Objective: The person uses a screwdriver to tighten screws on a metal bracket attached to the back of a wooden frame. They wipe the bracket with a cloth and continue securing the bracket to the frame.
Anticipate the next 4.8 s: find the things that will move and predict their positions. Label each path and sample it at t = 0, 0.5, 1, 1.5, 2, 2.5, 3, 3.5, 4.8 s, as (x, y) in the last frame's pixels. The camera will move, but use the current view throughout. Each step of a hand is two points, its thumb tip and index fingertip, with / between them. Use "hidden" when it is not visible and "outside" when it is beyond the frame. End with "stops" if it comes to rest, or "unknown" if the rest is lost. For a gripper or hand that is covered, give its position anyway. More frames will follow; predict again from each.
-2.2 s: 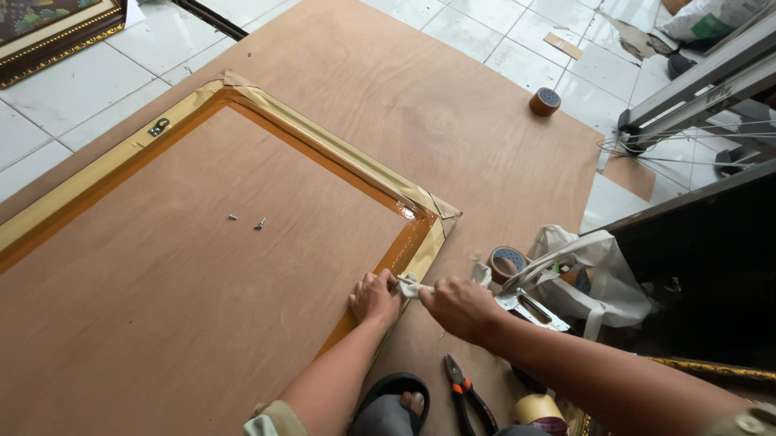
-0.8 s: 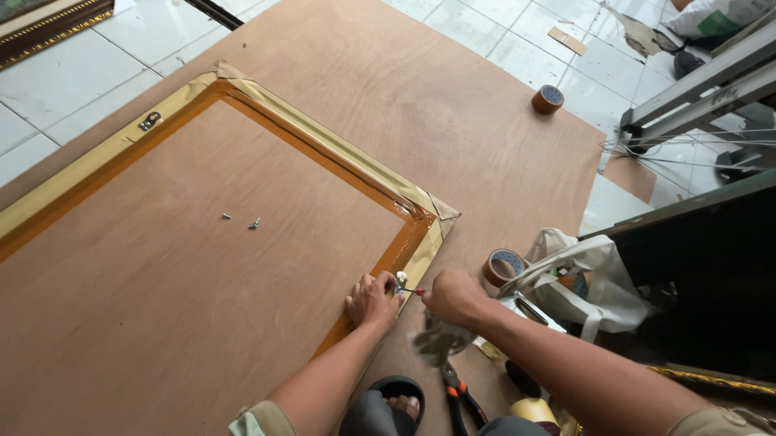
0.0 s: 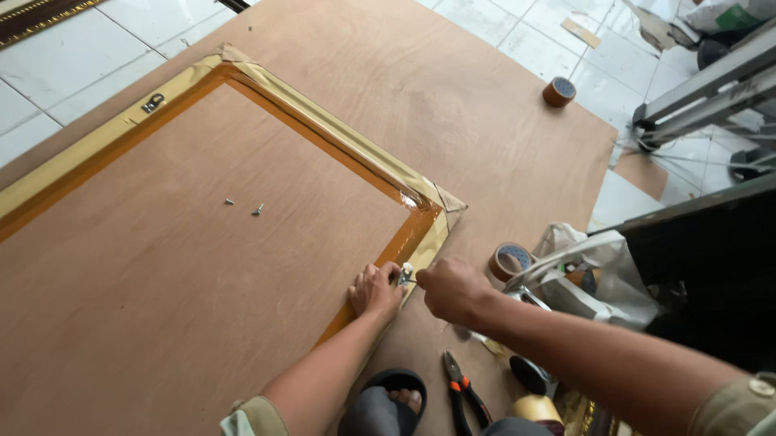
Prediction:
red and clear handled screwdriver: (416, 281) (426, 283) (426, 282) (423, 283) (431, 287) (419, 283) stops
off-white cloth: (464, 331) (464, 320) (436, 316) (447, 266) (438, 325) (432, 297) (453, 336) (457, 321) (454, 315)
right hand: (431, 293)/(428, 291) (446, 302)/(447, 280) (424, 283)/(438, 284) (445, 295)/(434, 291) (424, 303)/(441, 304) (432, 295)/(427, 296) (436, 296)/(452, 290) (431, 291)/(426, 279) (444, 301)/(435, 279)

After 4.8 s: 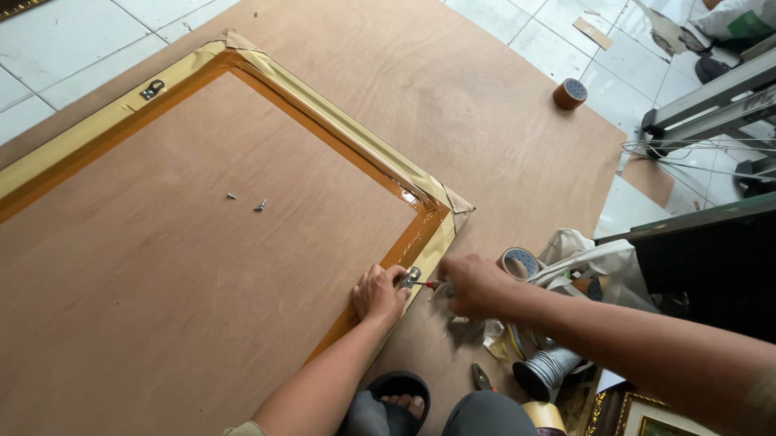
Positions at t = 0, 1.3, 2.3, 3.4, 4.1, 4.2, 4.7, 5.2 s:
off-white cloth: (461, 321) (447, 331) (449, 315) (466, 268) (459, 270) (456, 280) (436, 325) (458, 320)
right hand: (451, 306)/(442, 282) (431, 291)/(429, 276) (435, 291)/(444, 292) (453, 303)/(437, 297) (459, 302)/(442, 292) (461, 301)/(436, 291) (428, 313)/(443, 282) (437, 292)/(437, 278)

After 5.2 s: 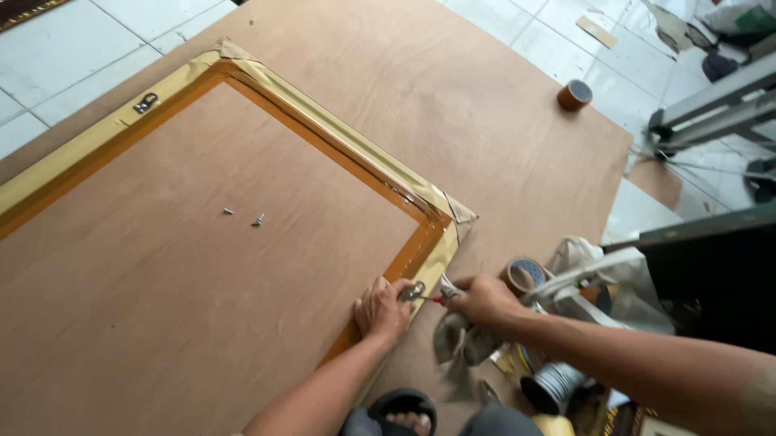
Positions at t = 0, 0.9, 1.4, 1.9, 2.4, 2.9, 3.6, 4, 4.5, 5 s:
red and clear handled screwdriver: (438, 299) (445, 305) (467, 313) (462, 338) (459, 335) (448, 342) (449, 339) (452, 325) (412, 322) (440, 333)
off-white cloth: (463, 339) (440, 324) (434, 334) (438, 351) (443, 355) (440, 355) (443, 351) (436, 344) (420, 340) (441, 334)
left hand: (411, 305)/(412, 289) (393, 300)/(404, 294) (406, 336)/(409, 301) (413, 304)/(401, 290) (408, 303)/(410, 293) (409, 301)/(408, 298) (408, 302)/(408, 297) (414, 297)/(405, 306) (412, 331)/(412, 342) (427, 314)/(456, 358)
right hand: (441, 310)/(441, 294) (454, 313)/(452, 292) (478, 349)/(475, 332) (479, 369)/(478, 350) (479, 365)/(474, 341) (467, 368)/(460, 354) (468, 368)/(464, 350) (464, 358)/(465, 333) (448, 380)/(466, 335) (434, 366)/(438, 335)

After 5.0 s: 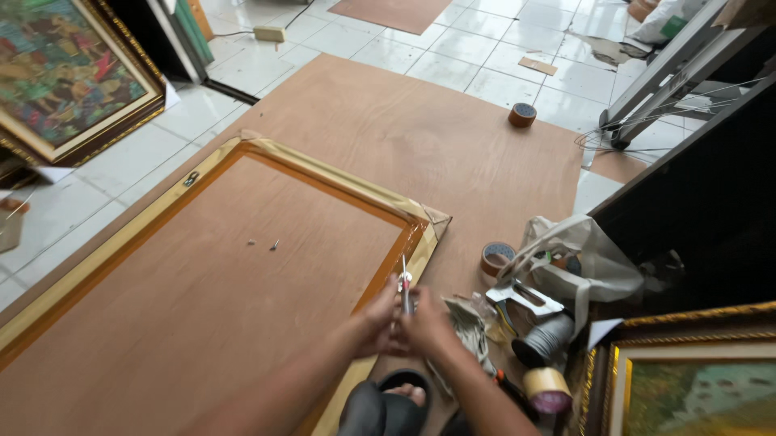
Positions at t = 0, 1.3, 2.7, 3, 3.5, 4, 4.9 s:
red and clear handled screwdriver: (406, 288) (404, 270) (403, 280) (407, 276) (405, 281) (400, 277) (406, 281)
left hand: (391, 272)/(424, 308) (390, 310)/(399, 290) (398, 331)/(402, 292) (400, 337)/(402, 293) (392, 325)/(401, 292) (385, 317)/(399, 291) (390, 298)/(398, 288)
right hand: (404, 313)/(407, 293) (407, 276)/(414, 275) (402, 286)/(415, 295) (404, 276)/(425, 281) (397, 278)/(417, 284) (415, 287)/(415, 283) (422, 287)/(414, 285)

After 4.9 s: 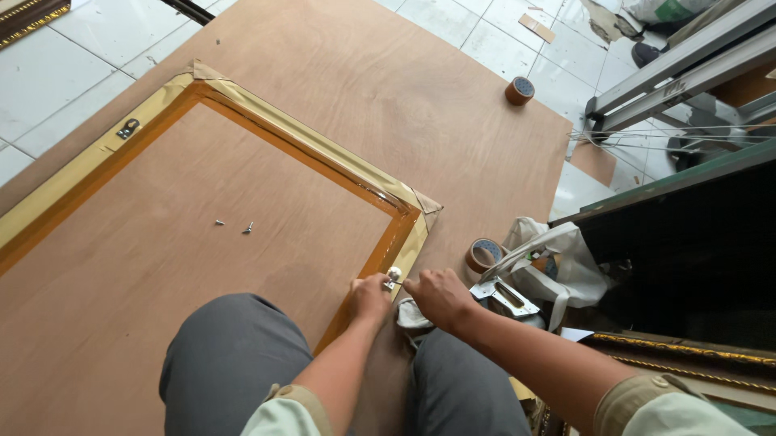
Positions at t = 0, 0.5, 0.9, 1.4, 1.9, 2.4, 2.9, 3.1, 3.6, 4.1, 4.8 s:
red and clear handled screwdriver: (405, 285) (401, 279) (407, 280) (403, 286) (408, 285) (409, 280) (417, 281) (420, 299) (416, 317) (434, 309) (424, 290)
left hand: (382, 294)/(390, 283) (382, 285)/(386, 277) (381, 280)/(384, 276) (379, 282)/(385, 278) (379, 280)/(385, 277) (380, 283)/(385, 278) (375, 285)/(370, 276) (416, 295)/(429, 301) (417, 310)/(426, 317) (433, 311)/(429, 314) (392, 290)/(395, 281)
right hand: (422, 292)/(413, 290) (411, 292)/(406, 290) (404, 279)/(408, 281) (410, 300)/(413, 297) (425, 305)/(414, 289) (408, 277)/(408, 278) (411, 260)/(441, 249) (464, 274)/(462, 268) (429, 331)/(431, 314) (446, 329)/(437, 320) (442, 292)/(436, 295)

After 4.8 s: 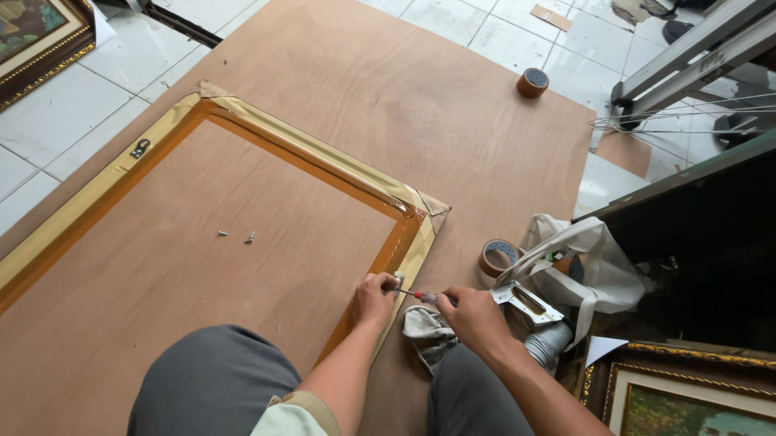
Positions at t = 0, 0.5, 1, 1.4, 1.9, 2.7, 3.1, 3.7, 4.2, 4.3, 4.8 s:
right hand: (441, 296)/(437, 301) (429, 290)/(432, 296) (427, 292)/(432, 297) (426, 294)/(431, 298) (421, 290)/(434, 308) (419, 294)/(438, 303) (419, 294)/(436, 304) (415, 294)/(433, 304) (417, 292)/(434, 302) stops

